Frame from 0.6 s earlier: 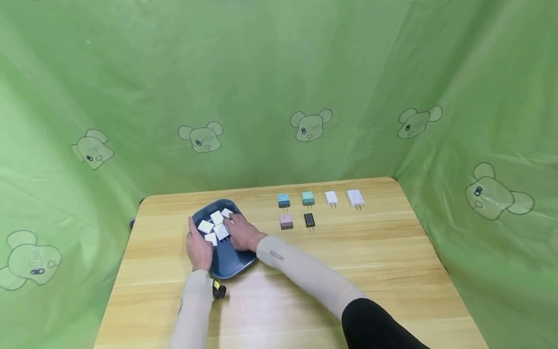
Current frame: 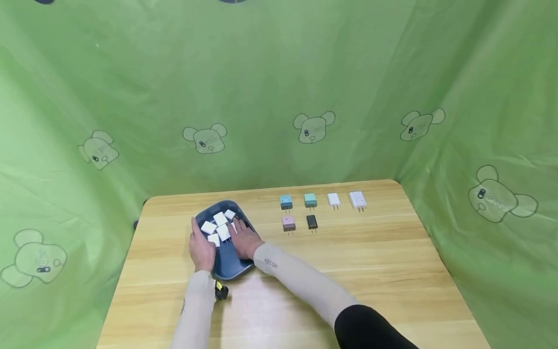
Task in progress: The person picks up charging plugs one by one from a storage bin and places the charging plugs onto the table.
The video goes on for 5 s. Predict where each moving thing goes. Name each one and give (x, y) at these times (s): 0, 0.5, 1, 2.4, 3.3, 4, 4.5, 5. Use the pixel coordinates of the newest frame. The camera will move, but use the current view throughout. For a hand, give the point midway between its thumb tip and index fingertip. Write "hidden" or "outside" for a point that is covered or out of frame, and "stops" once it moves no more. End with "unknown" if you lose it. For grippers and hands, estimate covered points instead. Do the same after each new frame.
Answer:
white charging plug: (234, 228) (234, 230) (234, 233) (233, 242) (233, 241) (233, 231) (238, 223) (255, 214)
right hand: (247, 235) (248, 232) (248, 241) (248, 242) (247, 240) (247, 230) (251, 221) (268, 213)

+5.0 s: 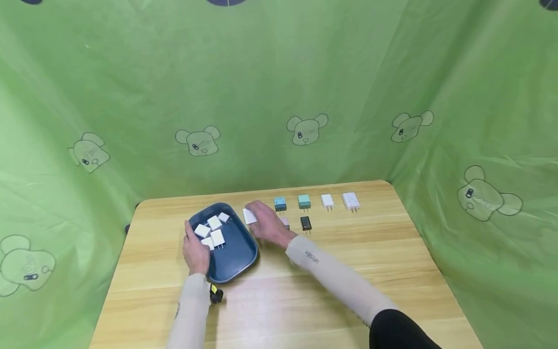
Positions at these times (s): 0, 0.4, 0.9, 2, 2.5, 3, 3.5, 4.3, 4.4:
white charging plug: (249, 216) (264, 209) (281, 208) (316, 211) (323, 214) (325, 220) stops
right hand: (263, 215) (276, 210) (295, 209) (330, 211) (338, 215) (340, 220) stops

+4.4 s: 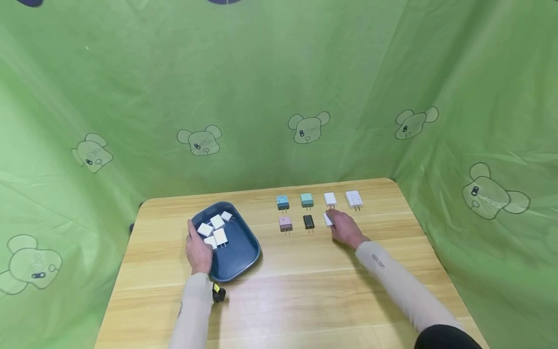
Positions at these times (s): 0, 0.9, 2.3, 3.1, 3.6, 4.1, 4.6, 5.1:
right hand: (343, 218) (347, 220) (299, 195) (255, 209) (243, 218) (240, 222) (237, 231) (237, 237)

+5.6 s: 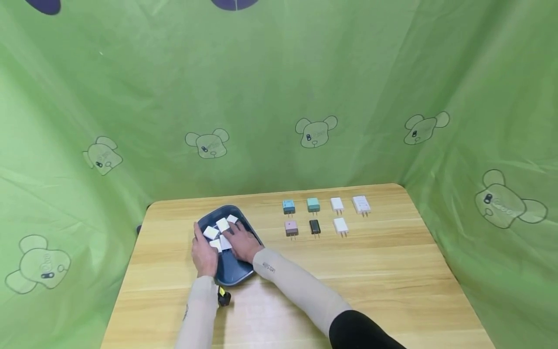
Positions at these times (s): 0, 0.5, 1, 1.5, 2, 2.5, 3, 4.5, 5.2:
white charging plug: (225, 243) (228, 247) (231, 249) (234, 250) (236, 247) (240, 242) (249, 236) (310, 210) (335, 209)
right hand: (242, 239) (241, 243) (245, 251) (248, 253) (249, 249) (254, 245) (263, 238) (322, 210) (348, 208)

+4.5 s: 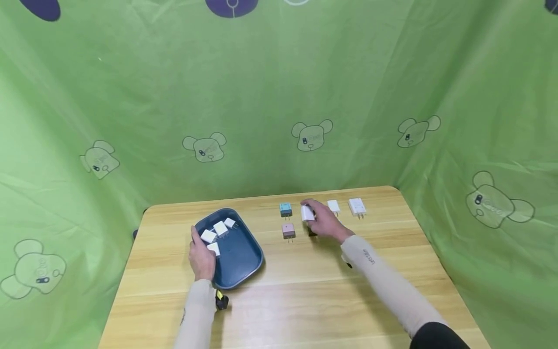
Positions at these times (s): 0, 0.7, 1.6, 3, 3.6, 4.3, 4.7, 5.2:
white charging plug: (307, 212) (332, 211) (356, 218) (360, 225) stops
right hand: (318, 212) (344, 210) (366, 217) (372, 223) (373, 225) (373, 206) (346, 197) (297, 198)

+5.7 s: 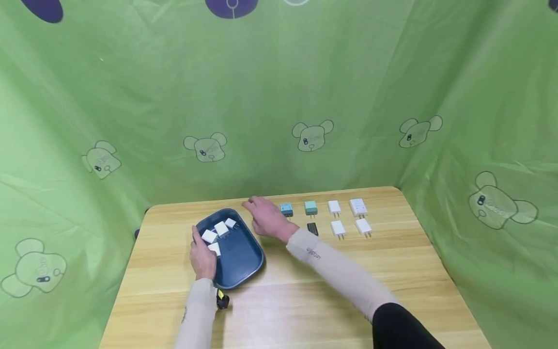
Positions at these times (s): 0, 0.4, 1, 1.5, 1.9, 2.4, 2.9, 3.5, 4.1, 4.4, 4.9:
white charging plug: (214, 249) (214, 249) (214, 249) (215, 247) (216, 251) (218, 254) (220, 258) (222, 260) stops
right hand: (263, 210) (245, 223) (231, 242) (230, 251) (228, 253) (231, 253) (239, 258) stops

